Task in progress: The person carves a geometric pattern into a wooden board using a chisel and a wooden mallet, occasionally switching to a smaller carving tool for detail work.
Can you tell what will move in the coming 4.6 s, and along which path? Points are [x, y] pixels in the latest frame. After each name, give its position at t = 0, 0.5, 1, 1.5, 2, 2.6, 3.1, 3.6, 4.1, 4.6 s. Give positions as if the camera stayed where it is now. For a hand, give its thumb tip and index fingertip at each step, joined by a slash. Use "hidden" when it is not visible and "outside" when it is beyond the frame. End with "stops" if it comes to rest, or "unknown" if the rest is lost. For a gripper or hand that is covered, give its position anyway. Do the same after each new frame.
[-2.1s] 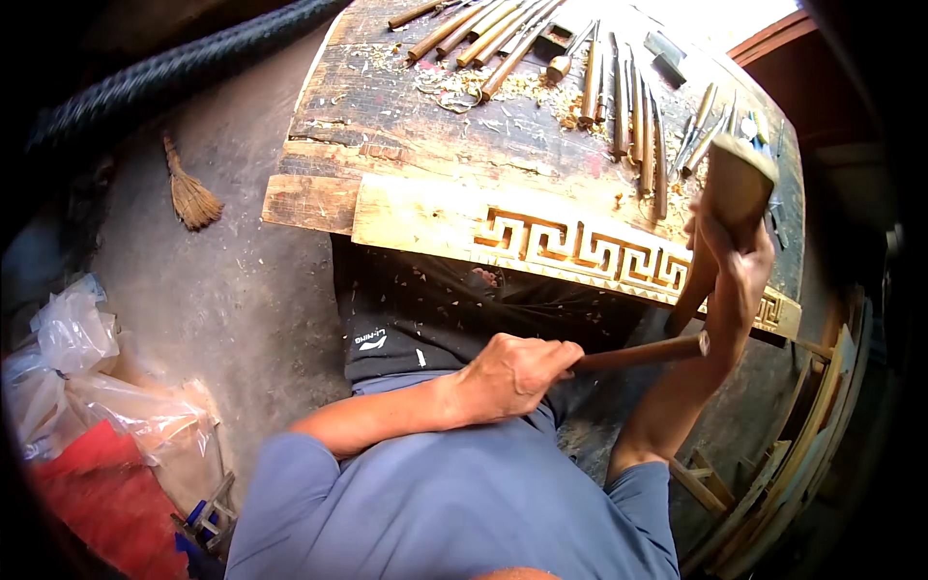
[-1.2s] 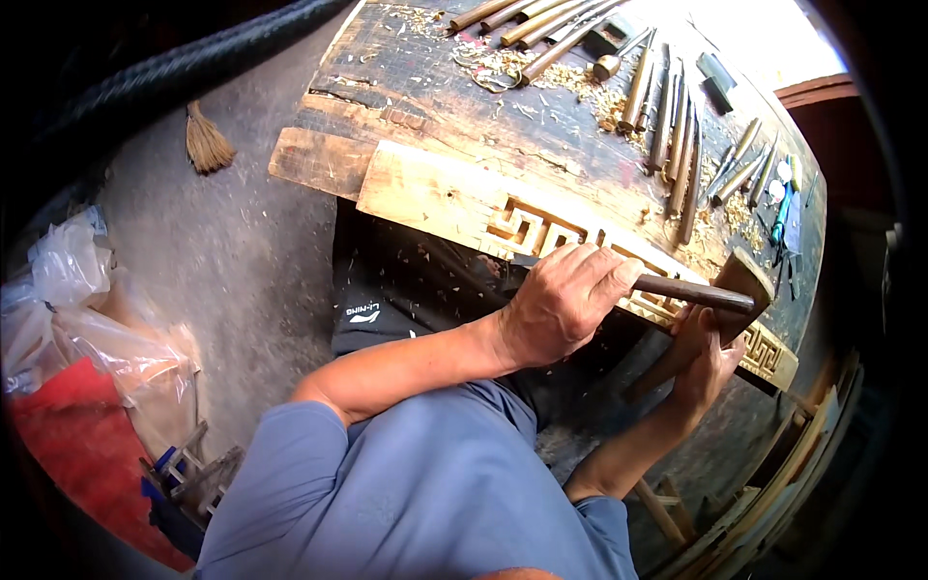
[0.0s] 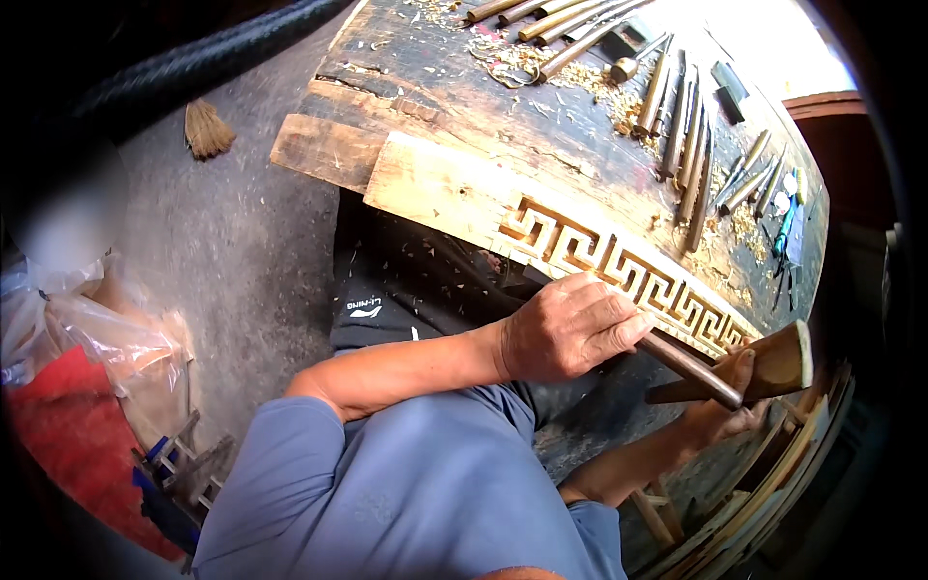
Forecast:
dark wooden-handled chisel: [638, 336] [633, 325] [630, 337] [633, 329] [632, 326] [631, 319] [631, 380] [491, 83] [363, 203] [362, 214]
wooden mallet: [747, 373] [730, 390] [734, 443] [747, 427] [743, 409] [748, 418] [723, 388] [691, 342] [678, 236] [417, 67]
left hand: [630, 343]/[655, 316] [619, 336]/[637, 302] [615, 344]/[633, 314] [616, 336]/[629, 306] [615, 331]/[630, 300] [613, 326]/[634, 295] [615, 371]/[643, 361] [501, 183]/[494, 150] [452, 225]/[437, 212] [455, 229]/[437, 211]
right hand: [747, 354]/[753, 348] [722, 380]/[729, 362] [737, 411]/[755, 408] [736, 403]/[760, 410] [724, 392]/[756, 402] [733, 395]/[766, 405] [711, 370]/[725, 359] [669, 324]/[691, 316] [614, 238]/[676, 192] [451, 82]/[430, 22]

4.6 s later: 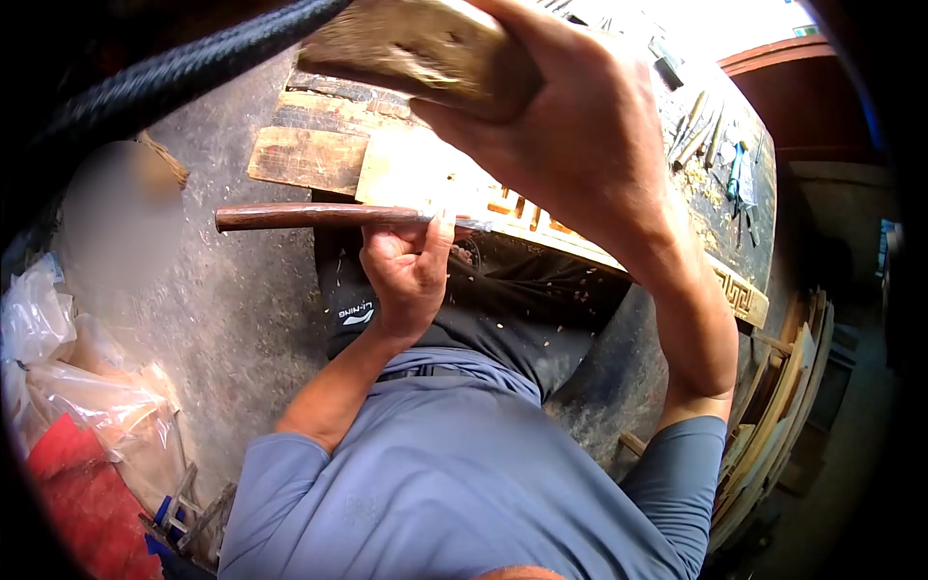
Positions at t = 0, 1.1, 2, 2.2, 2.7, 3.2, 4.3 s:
dark wooden-handled chisel: [352, 216] hidden hidden hidden hidden [400, 227] [643, 277]
wooden mallet: [442, 58] outside [218, 41] outside [201, 30] [145, 115] [687, 258]
left hand: [444, 217]/[424, 204] [449, 253]/[422, 228] [445, 285]/[431, 245] [428, 280]/[422, 253] [429, 280]/[424, 258] [452, 255]/[446, 237] [617, 290]/[631, 257]
right hand: [474, 70]/[452, 21] [228, 125]/[180, 101] [199, 243]/[175, 217] [207, 242]/[186, 211] [157, 259]/[129, 239] [218, 364]/[146, 331] [682, 248]/[679, 229]

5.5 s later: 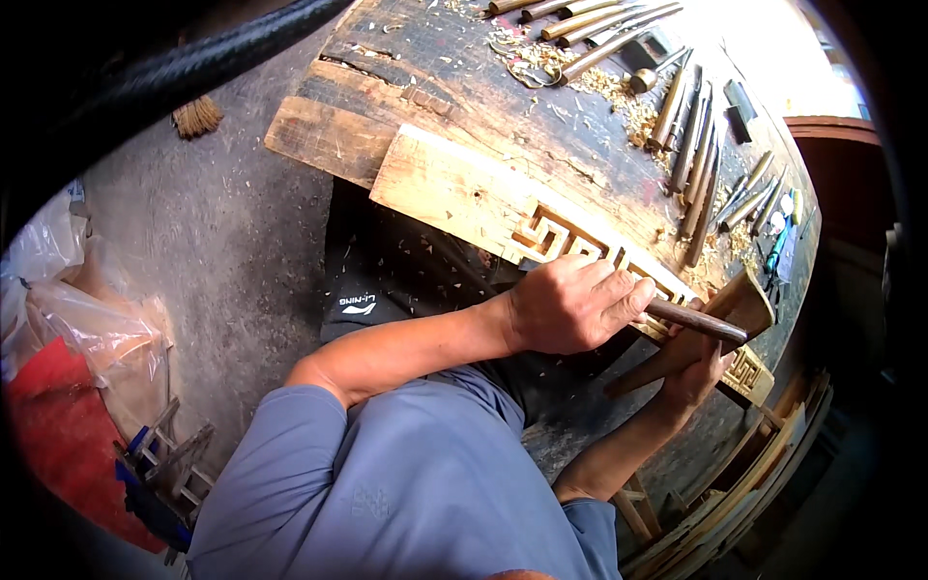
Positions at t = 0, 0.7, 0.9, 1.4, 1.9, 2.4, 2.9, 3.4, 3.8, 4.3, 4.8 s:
dark wooden-handled chisel: [645, 304] [647, 301] [652, 290] [652, 284] [650, 281] [648, 281] [624, 366] [640, 378] [631, 341] stops
wooden mallet: [710, 326] [711, 330] [710, 327] [766, 316] [755, 316] [754, 319] [703, 360] [696, 379] [691, 388] [693, 392] [727, 422]
left hand: [630, 314]/[648, 279] [634, 312]/[649, 276] [642, 304]/[656, 265] [645, 295]/[657, 257] [640, 293]/[651, 256] [640, 294]/[651, 255] [613, 363]/[641, 349] [626, 372]/[652, 359] [612, 347]/[640, 323] [614, 347]/[639, 319] [609, 340]/[640, 317]
right hand: [718, 331]/[717, 298] [714, 330]/[716, 301] [715, 316]/[713, 300] [749, 307]/[783, 292] [736, 309]/[764, 296] [733, 309]/[753, 298] [694, 349]/[705, 339] [682, 368]/[690, 363] [679, 372]/[693, 363] [680, 378]/[693, 366] [709, 401]/[742, 407]

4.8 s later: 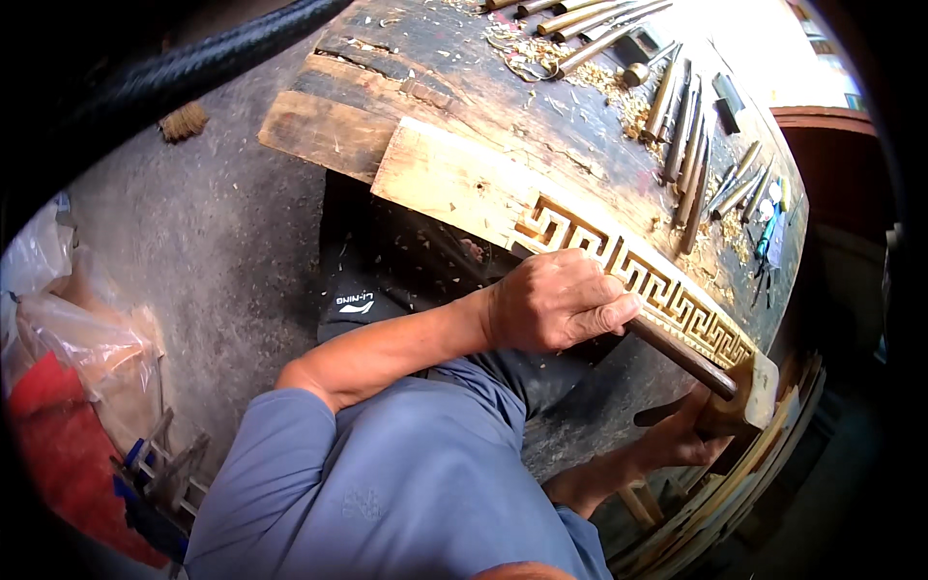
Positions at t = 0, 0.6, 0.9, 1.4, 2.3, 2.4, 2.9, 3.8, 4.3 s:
dark wooden-handled chisel: [632, 322] [634, 320] [634, 321] [631, 317] [599, 314] [548, 264] [540, 291] [394, 118] [399, 121]
wooden mallet: [728, 403] [737, 412] [738, 410] [730, 410] [696, 368] [690, 362] [694, 360] [698, 238] [627, 79]
left hand: [613, 327]/[643, 303] [616, 325]/[646, 298] [617, 326]/[645, 298] [613, 323]/[635, 300] [579, 318]/[607, 295] [524, 273]/[534, 242] [517, 304]/[514, 275] [470, 184]/[459, 166] [479, 196]/[459, 184]
right hand: [709, 384]/[742, 388] [719, 389]/[754, 396] [717, 391]/[744, 390] [717, 388]/[743, 388] [678, 355]/[700, 351] [665, 347]/[692, 342] [676, 346]/[694, 341] [654, 242]/[699, 214] [598, 104]/[633, 45]

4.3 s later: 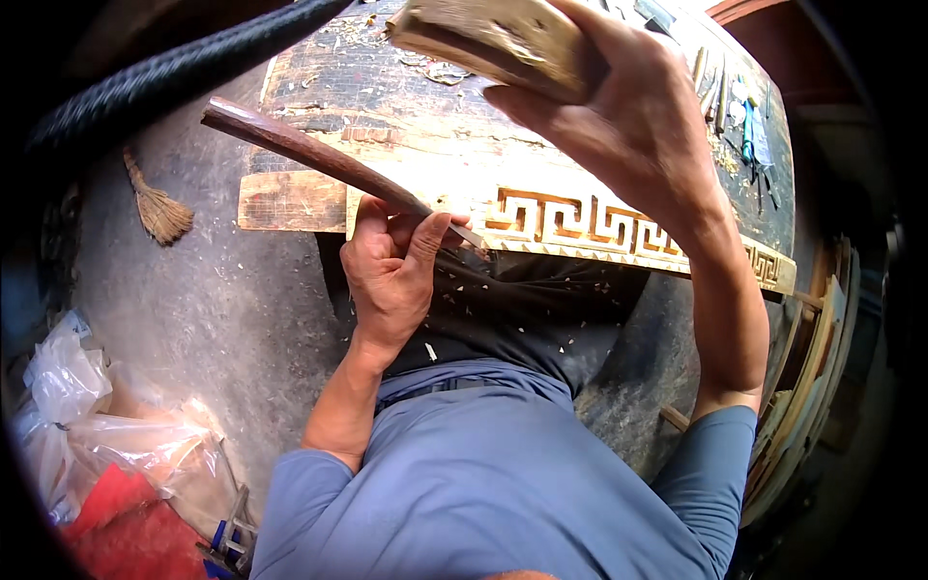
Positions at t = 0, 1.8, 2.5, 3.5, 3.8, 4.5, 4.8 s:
dark wooden-handled chisel: [348, 171] [356, 180] [362, 177] [364, 175] [357, 177] [348, 207] [344, 192]
wooden mallet: [522, 51] [118, 198] [140, 183] [136, 143] [119, 147] [174, 33] [301, 34]
left hand: [442, 211]/[423, 206] [446, 211]/[432, 195] [449, 208]/[439, 193] [449, 201]/[438, 198] [451, 204]/[440, 194] [433, 210]/[429, 196] [416, 206]/[405, 198]
right hand: [504, 87]/[515, 15] [369, 27]/[342, 22] [521, 69]/[478, 48] [512, 6]/outside outside outside outside

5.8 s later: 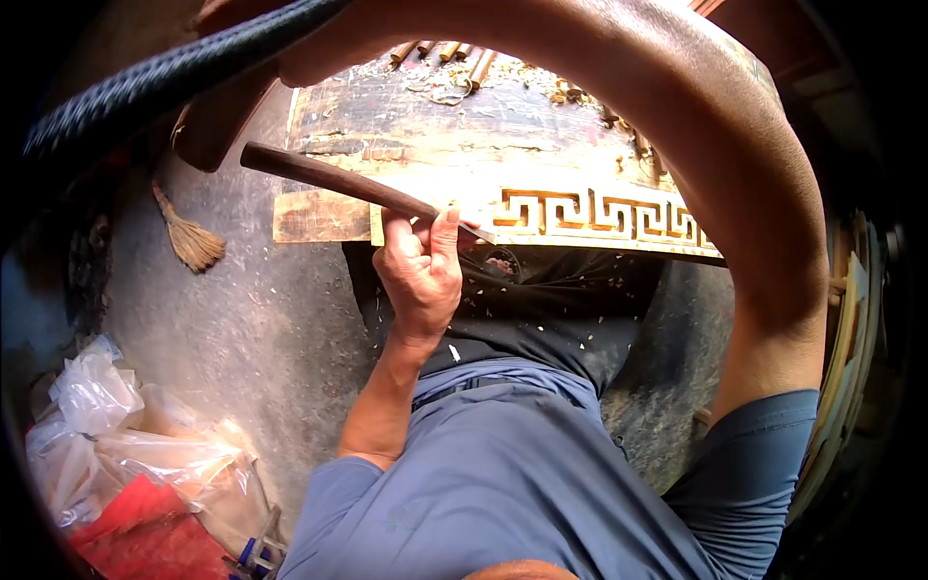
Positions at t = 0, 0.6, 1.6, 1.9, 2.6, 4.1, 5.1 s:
dark wooden-handled chisel: [370, 190] [376, 187] [384, 179] [428, 153] [323, 142] [388, 100] outside
wooden mallet: [225, 113] [221, 136] [183, 139] [237, 77] [747, 182] stops
left hand: [450, 210]/[434, 201] [452, 207]/[438, 204] [462, 204]/[447, 207] [488, 206]/[474, 201] [340, 179]/[340, 166] [379, 139]/[373, 131] outside
right hand: [365, 6]/[304, 2] [383, 34]/[323, 12] [436, 51]/outside [501, 23]/outside [736, 180]/[738, 150] [739, 185]/[750, 166] [615, 347]/[620, 335]

